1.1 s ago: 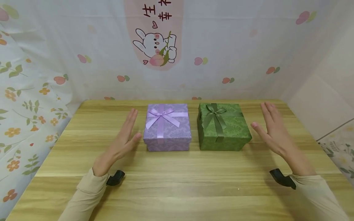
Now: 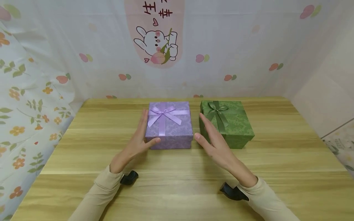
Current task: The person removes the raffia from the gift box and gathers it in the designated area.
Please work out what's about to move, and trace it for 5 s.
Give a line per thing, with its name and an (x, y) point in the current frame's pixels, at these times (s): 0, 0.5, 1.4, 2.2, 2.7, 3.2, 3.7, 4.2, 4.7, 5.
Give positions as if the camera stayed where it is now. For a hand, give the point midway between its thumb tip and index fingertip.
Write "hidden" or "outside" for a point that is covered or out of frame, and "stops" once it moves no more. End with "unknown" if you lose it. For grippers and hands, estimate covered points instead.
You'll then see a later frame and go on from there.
purple gift box lid with ribbon bow: (169, 120) (169, 120) (168, 121) (168, 119) (169, 119) (168, 117) (167, 114) stops
left hand: (155, 123) (155, 126) (156, 129) (155, 128) (156, 127) (156, 126) (155, 122) (155, 121) (148, 121) (155, 130)
right hand: (199, 123) (189, 126) (187, 130) (188, 128) (187, 128) (187, 127) (188, 123) (184, 125) stops

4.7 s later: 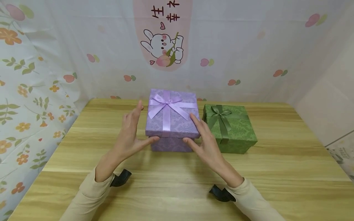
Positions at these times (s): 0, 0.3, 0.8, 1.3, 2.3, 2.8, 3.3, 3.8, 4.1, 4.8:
purple gift box lid with ribbon bow: (173, 112) (172, 114) (172, 115) (170, 115) (176, 128) (186, 114) (187, 118) (184, 122) (181, 119) (146, 125)
left hand: (152, 121) (159, 130) (159, 133) (158, 134) (158, 136) (149, 124) (156, 130) (157, 133) (154, 129) (117, 132)
right hand: (189, 127) (189, 128) (189, 129) (192, 130) (205, 127) (209, 127) (213, 125) (215, 119) (216, 118) (175, 128)

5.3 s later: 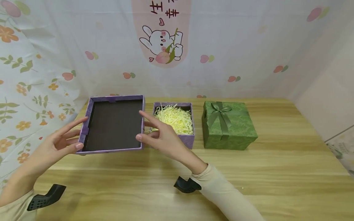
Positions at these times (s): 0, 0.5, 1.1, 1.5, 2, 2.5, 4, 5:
purple gift box lid with ribbon bow: (113, 124) (105, 129) (109, 127) (115, 127) (120, 127) (122, 126) stops
left hand: (83, 132) (77, 134) (84, 131) (93, 130) (99, 129) stops
right hand: (139, 124) (126, 128) (127, 127) (133, 125) (136, 125) (138, 125) (171, 142) (193, 102)

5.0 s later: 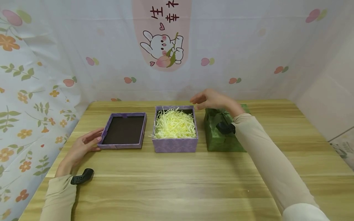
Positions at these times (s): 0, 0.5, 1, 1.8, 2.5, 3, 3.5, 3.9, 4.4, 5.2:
left hand: (103, 134) (103, 134) (103, 133) (135, 118) (188, 120) (191, 128) (187, 130) (187, 131) (185, 131) (183, 130)

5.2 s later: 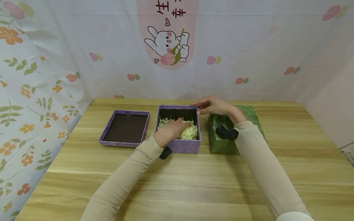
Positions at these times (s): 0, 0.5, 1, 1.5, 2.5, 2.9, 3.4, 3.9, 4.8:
bunch of pale yellow raffia: (178, 129) (178, 129) (178, 128) (177, 127) (178, 124) (178, 122) (177, 121) (171, 117) (155, 114)
left hand: (187, 130) (187, 131) (189, 130) (188, 128) (188, 122) (189, 118) (187, 115) (181, 111) (156, 107)

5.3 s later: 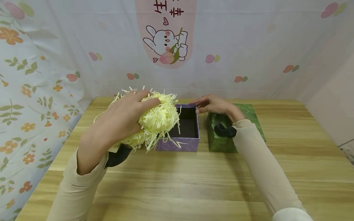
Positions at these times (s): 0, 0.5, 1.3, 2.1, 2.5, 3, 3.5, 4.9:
bunch of pale yellow raffia: (147, 121) (153, 144) (172, 181) (174, 180) (174, 176) (174, 174) (175, 174) (175, 178)
left hand: (146, 114) (156, 140) (176, 179) (181, 177) (181, 172) (180, 172) (183, 171) (180, 173)

